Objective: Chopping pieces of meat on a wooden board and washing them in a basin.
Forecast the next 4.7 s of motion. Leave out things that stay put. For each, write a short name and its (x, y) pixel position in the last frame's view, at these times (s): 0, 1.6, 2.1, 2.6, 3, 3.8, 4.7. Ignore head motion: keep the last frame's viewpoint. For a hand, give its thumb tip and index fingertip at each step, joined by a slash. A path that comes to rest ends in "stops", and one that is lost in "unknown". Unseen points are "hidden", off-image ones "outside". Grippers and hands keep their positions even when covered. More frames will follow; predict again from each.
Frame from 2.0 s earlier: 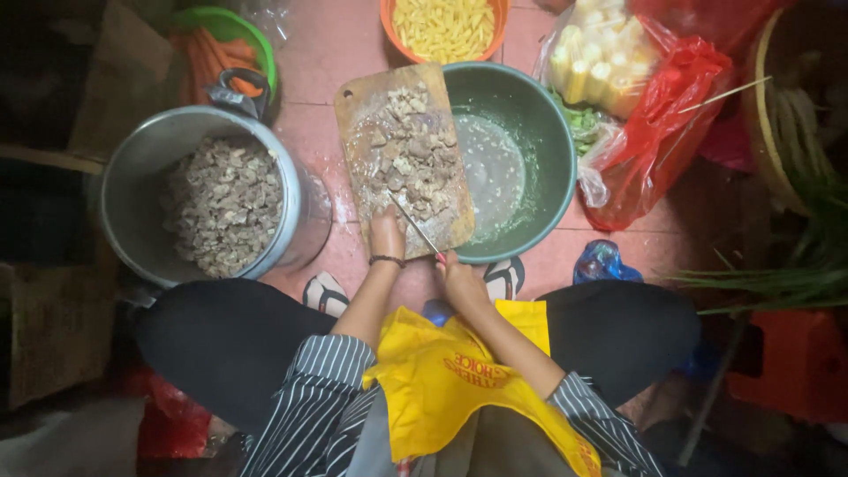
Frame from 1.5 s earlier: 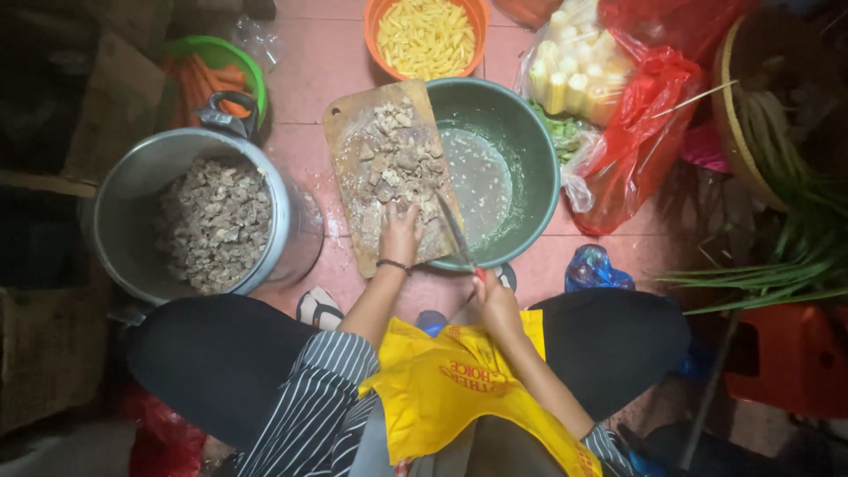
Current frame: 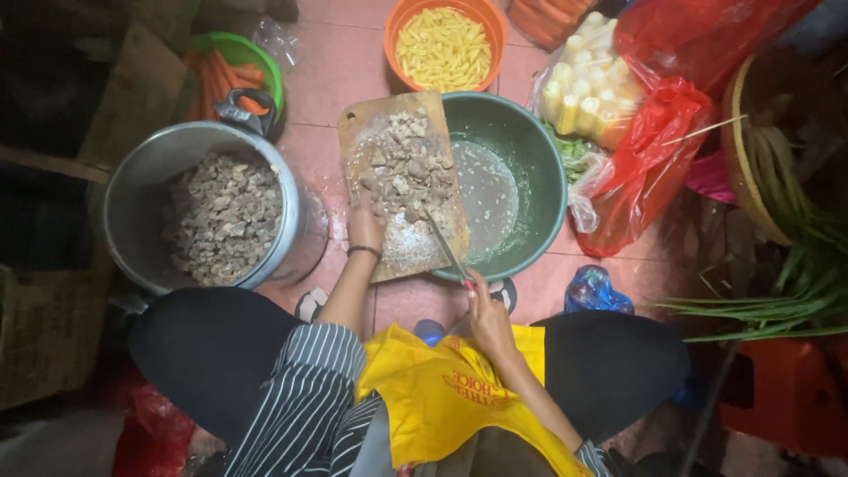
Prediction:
kitchen knife with red handle: (448, 252) (456, 242) (444, 244) (424, 246) (412, 234) (452, 268) (435, 258)
left hand: (377, 215)/(374, 197) (301, 155)/(279, 143) (394, 213)/(399, 203) (396, 225)/(393, 218) (395, 224)/(393, 216) (406, 233)/(420, 219) (411, 235)/(408, 223)
right hand: (472, 291)/(474, 267) (472, 281)/(473, 254) (462, 284)/(469, 274) (443, 282)/(450, 275) (429, 266)/(438, 262) (469, 300)/(479, 297) (452, 295)/(461, 292)

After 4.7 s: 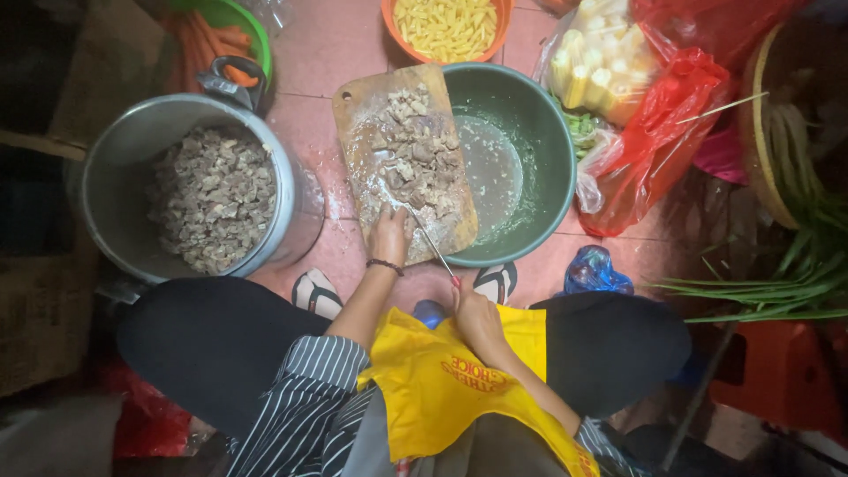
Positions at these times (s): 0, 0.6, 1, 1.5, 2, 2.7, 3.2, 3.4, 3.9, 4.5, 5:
kitchen knife with red handle: (435, 249) (431, 241) (426, 235) (432, 246) (410, 223) (483, 227) (486, 225) (485, 223) (461, 222) (442, 241) (441, 253)
left hand: (408, 225)/(404, 212) (402, 218)/(392, 205) (405, 222)/(400, 216) (402, 218)/(398, 212) (400, 220)/(396, 213) (430, 215)/(412, 200) (427, 220)/(423, 209) (409, 194)/(406, 195) (353, 144)/(349, 140) (400, 217)/(405, 216) (405, 221)/(401, 216)
right hand: (453, 287)/(462, 283) (449, 274)/(460, 271) (441, 271)/(450, 266) (449, 275)/(458, 270) (426, 253)/(438, 251) (495, 262)/(497, 264) (497, 262)/(499, 264) (496, 262)/(499, 265) (482, 264)/(487, 261) (466, 273)/(474, 273) (463, 283)/(471, 276)

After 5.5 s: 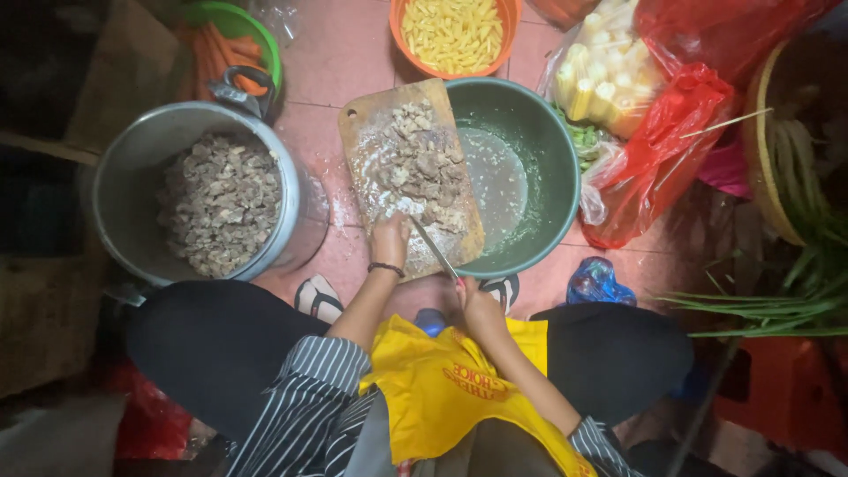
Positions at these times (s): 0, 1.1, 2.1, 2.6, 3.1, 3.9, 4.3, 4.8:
kitchen knife with red handle: (437, 254) (434, 253) (461, 264) (464, 261) (474, 244) (433, 242) (439, 252) (428, 246)
handful of chopped meat: hidden hidden (431, 191) (367, 180) hidden hidden hidden hidden
left hand: (404, 226)/(403, 215) (399, 220)/(396, 211) (439, 202)/(445, 198) (365, 181)/(369, 176) (363, 191)/(370, 184) (413, 225)/(410, 217) (407, 224)/(406, 213) (405, 223)/(400, 215)
right hand: (457, 286)/(464, 280) (454, 285)/(463, 280) (477, 297)/(488, 296) (480, 295)/(490, 293) (487, 286)/(495, 267) (458, 287)/(446, 253) (463, 301)/(456, 267) (451, 295)/(443, 261)

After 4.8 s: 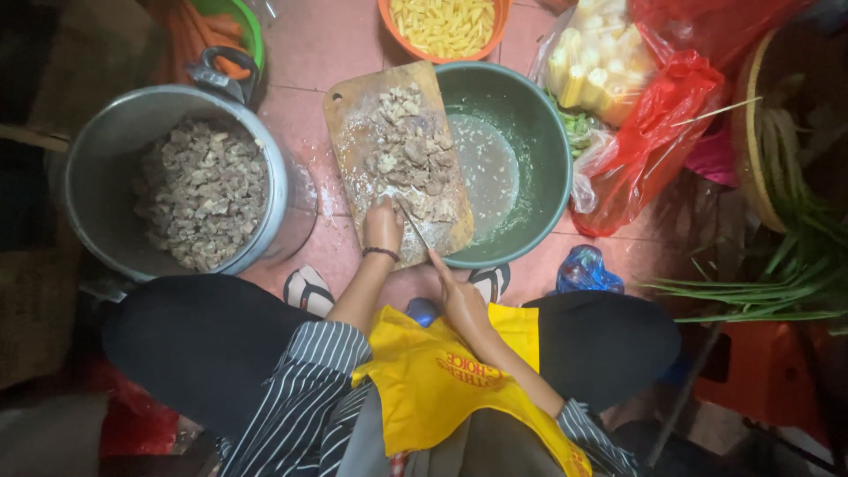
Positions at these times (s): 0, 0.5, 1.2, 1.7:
right hand: (444, 286)/(435, 252) (436, 270)/(429, 242) (456, 291)/(452, 259) (453, 289)/(446, 256)

